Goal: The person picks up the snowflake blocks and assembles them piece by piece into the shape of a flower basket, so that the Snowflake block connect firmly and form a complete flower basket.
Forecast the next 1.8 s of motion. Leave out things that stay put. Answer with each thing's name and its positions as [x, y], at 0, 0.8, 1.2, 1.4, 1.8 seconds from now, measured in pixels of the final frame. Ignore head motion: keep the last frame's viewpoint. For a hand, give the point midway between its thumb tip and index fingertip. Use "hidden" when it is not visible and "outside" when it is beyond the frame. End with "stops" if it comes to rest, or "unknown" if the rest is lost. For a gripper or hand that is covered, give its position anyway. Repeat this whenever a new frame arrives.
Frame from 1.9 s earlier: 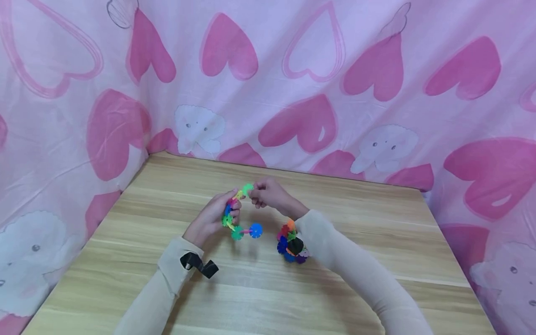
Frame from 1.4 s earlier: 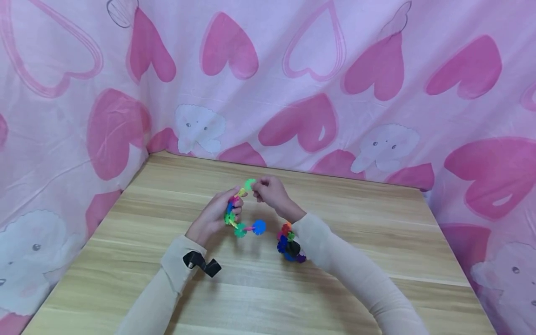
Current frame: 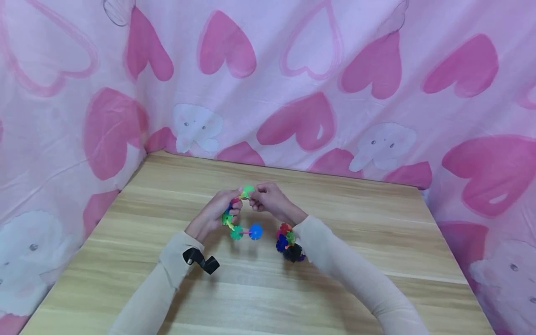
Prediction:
curved chain of snowflake blocks: [229, 220] [238, 210] [240, 188] [245, 176] [254, 168]
yellow snowflake block: [240, 196] [255, 189] [264, 172] [273, 163] [285, 158]
green snowflake block: [248, 192] [264, 185] [276, 170] [284, 163] [295, 160]
left hand: [243, 194] [253, 182] [247, 171] [249, 180] [261, 193]
right hand: [251, 199] [254, 192] [264, 176] [273, 167] [284, 162]

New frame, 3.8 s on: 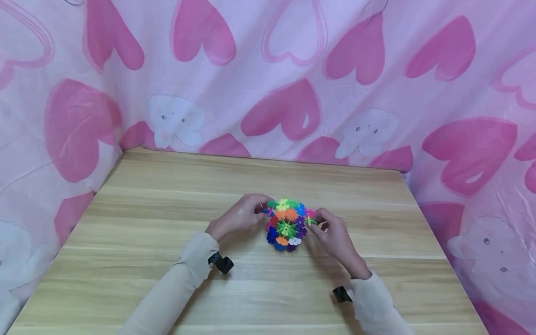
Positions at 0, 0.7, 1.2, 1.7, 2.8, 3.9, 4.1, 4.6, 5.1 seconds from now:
right hand: [310, 225] [310, 228] [313, 233] [313, 234] [312, 234] [301, 225] [301, 224] stops

